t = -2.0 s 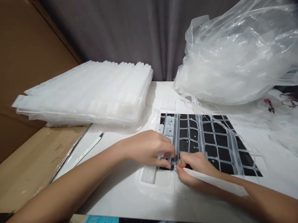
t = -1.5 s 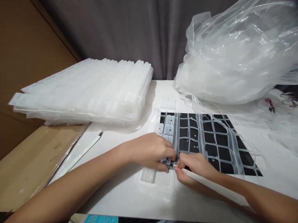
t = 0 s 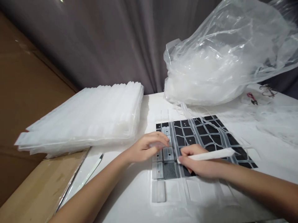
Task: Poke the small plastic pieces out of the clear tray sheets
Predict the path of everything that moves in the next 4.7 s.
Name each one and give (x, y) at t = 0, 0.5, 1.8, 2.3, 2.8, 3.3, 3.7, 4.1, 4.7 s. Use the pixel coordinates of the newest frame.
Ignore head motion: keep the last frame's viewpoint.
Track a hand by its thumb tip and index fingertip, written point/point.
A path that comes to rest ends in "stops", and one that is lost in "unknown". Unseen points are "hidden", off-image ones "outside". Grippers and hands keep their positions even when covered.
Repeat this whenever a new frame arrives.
white craft knife: (206, 155) (201, 159) hidden (208, 151) (207, 161) (208, 169) (206, 140) (204, 142) (205, 140)
clear plastic tray sheet: (198, 146) (198, 146) hidden (202, 150) (202, 150) (205, 149) (204, 154) stops
bunch of small translucent plastic pieces: (156, 145) (165, 153) (158, 145) (157, 141) (169, 148) (153, 133) (162, 143) (159, 144) (163, 133)
left hand: (162, 147)/(168, 150) (174, 165)/(175, 155) (164, 162)/(164, 140) (167, 142)/(162, 147) (177, 160)/(178, 154) (156, 133)/(156, 135) (165, 149)/(165, 149) (167, 152)/(166, 137) (166, 137)/(171, 139)

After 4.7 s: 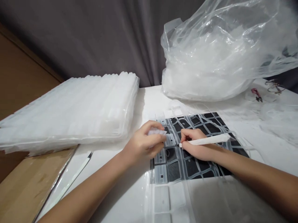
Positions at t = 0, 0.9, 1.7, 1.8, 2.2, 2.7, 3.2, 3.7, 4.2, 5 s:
white craft knife: (204, 141) (201, 149) (200, 149) (200, 152) (196, 186) (205, 156) (193, 118) (195, 122) (195, 122) (191, 124)
bunch of small translucent plastic pieces: (157, 134) (166, 137) (133, 123) (144, 128) (145, 135) (148, 118) (155, 120) (159, 121) (161, 123) (164, 122)
left hand: (160, 138)/(166, 141) (173, 145)/(173, 144) (139, 121)/(138, 118) (150, 133)/(148, 123) (162, 147)/(162, 125) (160, 117)/(156, 120) (162, 122)/(162, 116) (167, 127)/(164, 110) (166, 125)/(168, 117) (165, 126)/(167, 127)
right hand: (184, 144)/(185, 145) (182, 147)/(185, 148) (182, 147)/(184, 149) (181, 148)/(183, 150) (169, 176)/(168, 174) (167, 150)/(164, 146) (172, 118)/(176, 124) (173, 123)/(177, 127) (177, 127)/(178, 127) (177, 129)/(178, 128)

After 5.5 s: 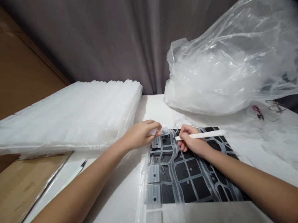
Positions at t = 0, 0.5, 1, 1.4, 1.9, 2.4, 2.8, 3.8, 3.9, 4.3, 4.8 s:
white craft knife: (200, 135) (185, 168) (194, 161) (191, 148) (187, 155) (214, 166) (219, 183) (226, 188) (235, 184) hidden outside
clear plastic tray sheet: (200, 170) (197, 170) (195, 168) (195, 169) (195, 169) (199, 186) (209, 221) stops
bunch of small translucent plastic pieces: (159, 131) (157, 135) (155, 136) (157, 134) (152, 131) (143, 124) (152, 150) (157, 150) (158, 146) (157, 152) (165, 171)
left hand: (161, 133)/(159, 133) (158, 143)/(159, 133) (159, 140)/(165, 138) (164, 147)/(158, 141) (158, 144)/(157, 146) (146, 129)/(155, 129) (163, 157)/(166, 156) (175, 161)/(165, 147) (177, 166)/(165, 145) (161, 156)/(160, 156) (162, 168)/(165, 168)
right hand: (177, 135)/(179, 136) (170, 170)/(166, 144) (172, 150)/(173, 145) (174, 147)/(174, 150) (173, 151)/(175, 152) (180, 140)/(177, 139) (178, 168)/(196, 163) (192, 151)/(185, 130) (198, 142)/(187, 131) unknown

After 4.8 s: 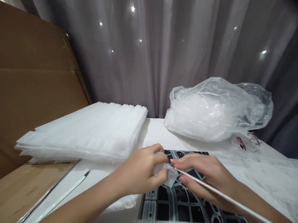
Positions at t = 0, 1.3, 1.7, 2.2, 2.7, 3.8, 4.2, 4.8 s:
white craft knife: (219, 193) (217, 194) (207, 195) (202, 162) (207, 163) (248, 82) (236, 93) (221, 107)
clear plastic tray sheet: (190, 195) (190, 195) (190, 195) (190, 191) (190, 189) (183, 175) (183, 175) (185, 188)
bunch of small translucent plastic pieces: (165, 173) (164, 173) (164, 171) (166, 170) (161, 169) (242, 61) hidden hidden
left hand: (163, 169)/(165, 172) (163, 171)/(161, 173) (163, 169)/(162, 171) (165, 169)/(166, 170) (160, 172)/(167, 168) (161, 149)/(162, 135) (158, 147)/(162, 141) (156, 144)/(152, 151)
right hand: (182, 182)/(177, 172) (179, 179)/(177, 181) (179, 175)/(175, 181) (187, 145)/(185, 147) (184, 143)/(182, 144) (230, 69)/(239, 72) unknown

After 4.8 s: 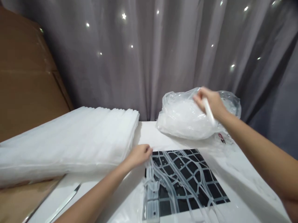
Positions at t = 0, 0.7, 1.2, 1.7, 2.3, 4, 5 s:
white craft knife: (208, 110) (213, 165) (203, 160) (205, 161) hidden (267, 220) hidden
clear plastic tray sheet: (182, 185) (193, 194) (189, 190) (188, 189) (189, 186) (196, 189) (193, 180)
bunch of small translucent plastic pieces: hidden hidden hidden hidden outside (160, 215) outside
left hand: (152, 148)/(149, 155) (167, 161)/(164, 155) (159, 155)/(159, 148) (159, 155)/(158, 150) outside outside/(165, 201) outside
right hand: (194, 100)/(198, 104) (211, 156)/(206, 156) (200, 149)/(196, 150) (200, 152)/(200, 153) unknown

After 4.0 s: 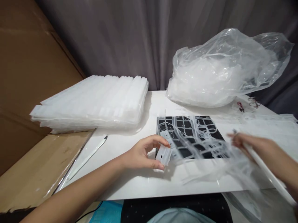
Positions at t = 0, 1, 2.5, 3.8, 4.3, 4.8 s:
white craft knife: (264, 167) hidden (227, 164) (205, 151) (198, 137) (196, 140)
clear plastic tray sheet: (198, 144) (196, 137) (192, 136) stops
bunch of small translucent plastic pieces: (163, 155) (174, 170) (174, 141) (173, 138) (168, 133) (168, 137)
left hand: (162, 169)/(168, 146) (175, 172)/(175, 173) (181, 149)/(181, 140) (178, 144)/(178, 145) (171, 132)/(171, 129) (172, 139)/(174, 134)

